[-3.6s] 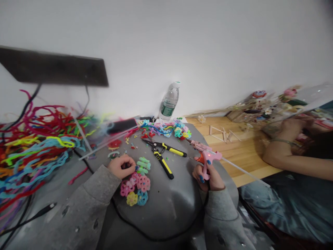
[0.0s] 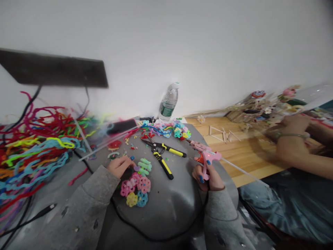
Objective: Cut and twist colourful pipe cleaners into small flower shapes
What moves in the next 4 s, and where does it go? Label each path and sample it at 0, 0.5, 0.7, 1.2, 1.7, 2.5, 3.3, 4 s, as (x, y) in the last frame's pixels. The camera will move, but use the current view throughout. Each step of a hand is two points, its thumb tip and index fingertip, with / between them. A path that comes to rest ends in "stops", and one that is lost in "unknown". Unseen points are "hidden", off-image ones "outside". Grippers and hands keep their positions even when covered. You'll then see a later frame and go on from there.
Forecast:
pink hot glue gun: (208, 155) (209, 155) (209, 157) (203, 159) (203, 162) (199, 162) stops
short blue pipe cleaner piece: hidden (128, 170) (122, 169) (119, 172) (121, 163) (122, 156) (122, 160) (119, 159)
left hand: (132, 160)/(134, 168) (125, 170)/(131, 163) (124, 168)/(128, 167) (122, 159)/(124, 158) (121, 152)/(120, 150) (120, 154)/(115, 156) (115, 156)/(115, 155) (110, 156)/(112, 154)
right hand: (206, 160)/(194, 159) (208, 160)/(196, 159) (207, 162)/(198, 161) (204, 163)/(198, 162) (199, 169)/(197, 178) (191, 171)/(197, 185) (202, 172)/(205, 192) (153, 166)/(158, 176)

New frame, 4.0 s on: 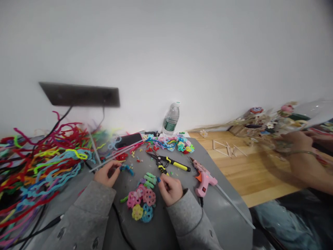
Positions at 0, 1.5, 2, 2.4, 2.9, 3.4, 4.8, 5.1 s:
short yellow-green pipe cleaner piece: (124, 199) (124, 199) (124, 199) (124, 199) (147, 174) (146, 176) (146, 177) (147, 179)
left hand: (118, 167)/(120, 166) (112, 166)/(111, 164) (119, 171)/(122, 165) (120, 170)/(122, 165) (135, 181)/(143, 177) (137, 182)/(141, 177) (140, 177)/(140, 180) (142, 180)/(140, 183)
right hand: (159, 178)/(164, 189) (158, 179)/(165, 191) (159, 178)/(166, 192) (160, 178)/(165, 191) (150, 175)/(150, 170) (152, 176)/(149, 176) (149, 179)/(148, 181) (149, 179)/(148, 181)

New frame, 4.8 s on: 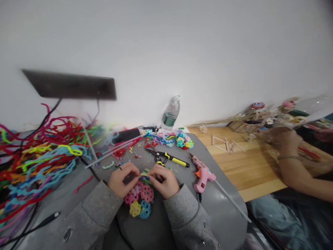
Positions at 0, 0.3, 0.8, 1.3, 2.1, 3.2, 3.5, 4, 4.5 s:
yellow and black wire cutters: (163, 158) (163, 158) (163, 158) (163, 158) (163, 158) (163, 158) (162, 159) (163, 161) (173, 170)
short yellow-green pipe cleaner piece: (144, 174) (145, 175) (145, 177) (143, 176) (146, 177) (139, 174) (138, 168) (134, 168) (135, 162)
left hand: (138, 174)/(138, 177) (140, 177)/(138, 180) (141, 178)/(138, 181) (138, 176)/(137, 176) (141, 181)/(140, 183) (131, 171)/(130, 174) (129, 169)/(128, 171) (127, 165)/(125, 161) (127, 166)/(125, 166)
right hand: (147, 176)/(146, 178) (147, 175)/(146, 177) (149, 175)/(149, 180) (148, 178)/(148, 182) (151, 173)/(151, 179) (146, 178)/(147, 184) (162, 171)/(164, 161) (165, 171)/(168, 157) (170, 182)/(171, 165)

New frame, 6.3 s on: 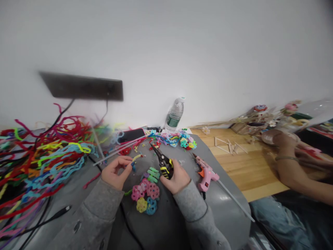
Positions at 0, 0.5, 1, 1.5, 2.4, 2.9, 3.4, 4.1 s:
yellow and black wire cutters: (164, 165) (164, 162) (170, 158) stops
short yellow-green pipe cleaner piece: (136, 158) (141, 161) (146, 164) (147, 167) stops
left hand: (131, 162)/(131, 165) (133, 164)/(135, 164) (139, 168)/(140, 169) (140, 170)/(142, 171) (143, 171)/(143, 171) (142, 167)/(142, 170) (147, 172)/(146, 174) (144, 170)/(142, 174)
right hand: (162, 175)/(165, 163) (155, 163)/(154, 155) (149, 165)/(149, 163) (150, 164)/(149, 164) (153, 163)/(152, 163) (153, 166)/(151, 166) stops

